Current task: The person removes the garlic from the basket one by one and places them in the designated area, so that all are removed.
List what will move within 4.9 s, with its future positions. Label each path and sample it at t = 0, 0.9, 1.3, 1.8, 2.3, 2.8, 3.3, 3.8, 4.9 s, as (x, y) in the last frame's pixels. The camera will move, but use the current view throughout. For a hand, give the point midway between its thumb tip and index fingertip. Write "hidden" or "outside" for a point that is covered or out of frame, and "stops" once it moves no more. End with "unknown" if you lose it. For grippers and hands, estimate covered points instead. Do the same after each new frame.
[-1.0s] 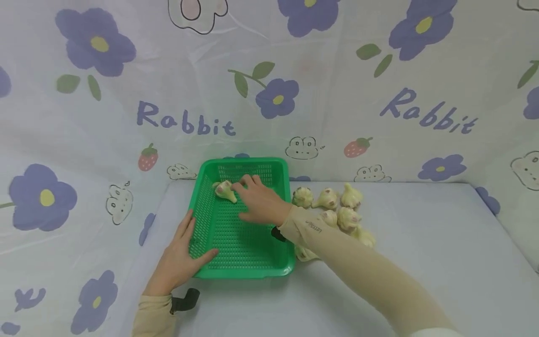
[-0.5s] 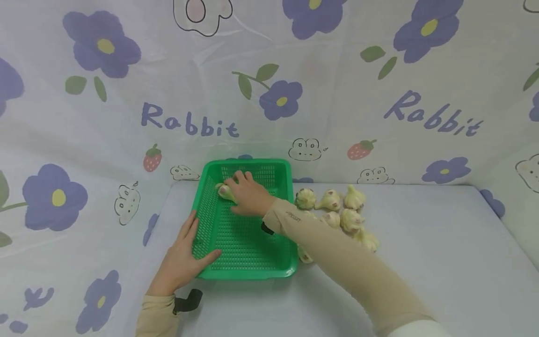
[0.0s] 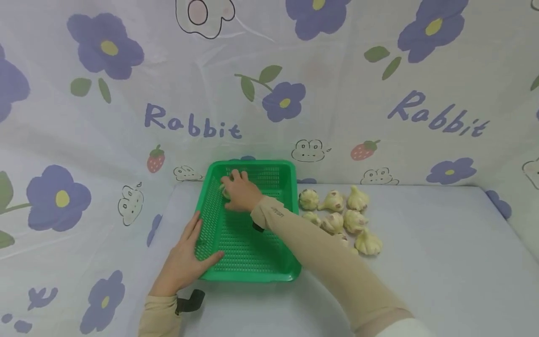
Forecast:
white garlic bulb: (227, 191) (228, 197) (228, 201) (229, 201) (227, 199) (230, 201) (233, 203) (236, 205) (275, 219)
right hand: (232, 191) (231, 193) (233, 198) (233, 200) (234, 198) (236, 194) (236, 197) (241, 202) (275, 217)

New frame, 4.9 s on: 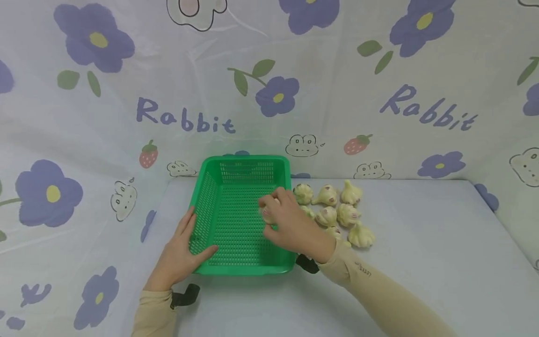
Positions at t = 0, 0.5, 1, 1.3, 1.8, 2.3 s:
white garlic bulb: (269, 213) (296, 221) (309, 246) (311, 259) (304, 272) (303, 272)
right hand: (269, 211) (294, 217) (305, 238) (307, 251) (302, 261) (302, 262)

